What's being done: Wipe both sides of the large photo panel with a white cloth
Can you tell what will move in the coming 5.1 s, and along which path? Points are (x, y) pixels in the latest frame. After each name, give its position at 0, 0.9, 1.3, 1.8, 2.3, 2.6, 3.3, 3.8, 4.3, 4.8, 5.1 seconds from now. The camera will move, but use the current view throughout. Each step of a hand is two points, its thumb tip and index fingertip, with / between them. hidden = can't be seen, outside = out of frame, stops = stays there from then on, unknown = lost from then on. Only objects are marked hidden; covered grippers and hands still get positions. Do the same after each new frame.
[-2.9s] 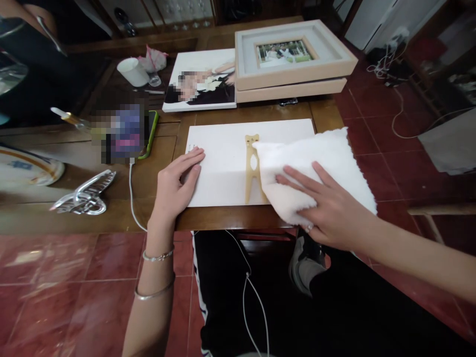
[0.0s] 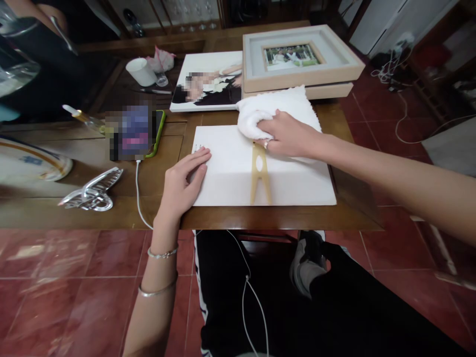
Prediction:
white fluffy cloth: (279, 117) (267, 152) (266, 120) (257, 200) (255, 119) (247, 147) (261, 134) (225, 164) (263, 190) (227, 123) (250, 117)
left hand: (207, 165)/(216, 157) (208, 165)/(216, 157) (208, 165)/(215, 156) (206, 166)/(215, 157) (208, 165)/(215, 155) (206, 166)/(216, 157) (208, 164)/(216, 156) (184, 172)/(200, 139) (203, 163)/(212, 154) (206, 164)/(212, 161) (207, 165)/(214, 158)
right hand: (263, 139)/(256, 145) (253, 194)/(244, 188) (248, 145)/(238, 144) (225, 238)/(223, 223) (236, 143)/(229, 142) (226, 185)/(219, 173) (235, 166)/(230, 155) (211, 206)/(205, 198) (241, 235)/(238, 225) (212, 150)/(208, 151) (236, 141)/(233, 146)

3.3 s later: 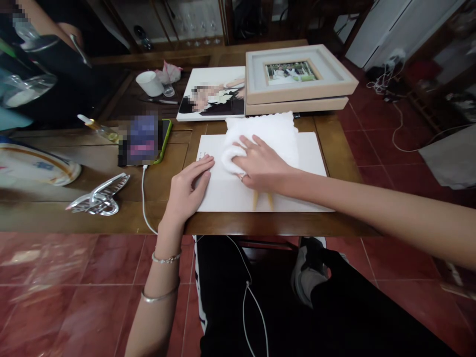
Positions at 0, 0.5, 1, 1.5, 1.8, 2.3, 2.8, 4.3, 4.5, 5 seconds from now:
white fluffy cloth: (262, 143) (227, 171) (264, 197) (230, 133) (252, 127) (317, 164) (320, 164) hidden (415, 183) (370, 150)
large wedding photo panel with white back: (261, 172) (261, 172) (261, 172) (261, 172) (261, 172) (261, 172) (265, 172) (403, 14) (317, 130) (223, 192)
left hand: (212, 171)/(219, 163) (190, 178)/(205, 148) (207, 170)/(216, 161) (209, 171)/(215, 168) (210, 171)/(217, 165) (209, 172)/(216, 165) (197, 166)/(194, 156) (219, 212)/(208, 182) (207, 265)/(220, 214) (193, 262)/(185, 234)
right hand: (237, 173)/(232, 162) (214, 211)/(208, 204) (243, 241)/(240, 231) (216, 158)/(211, 158) (239, 149)/(235, 153) (299, 201)/(293, 202) (311, 195)/(314, 204) (393, 109)/(424, 85) (357, 123)/(319, 110) (351, 142)/(367, 120)

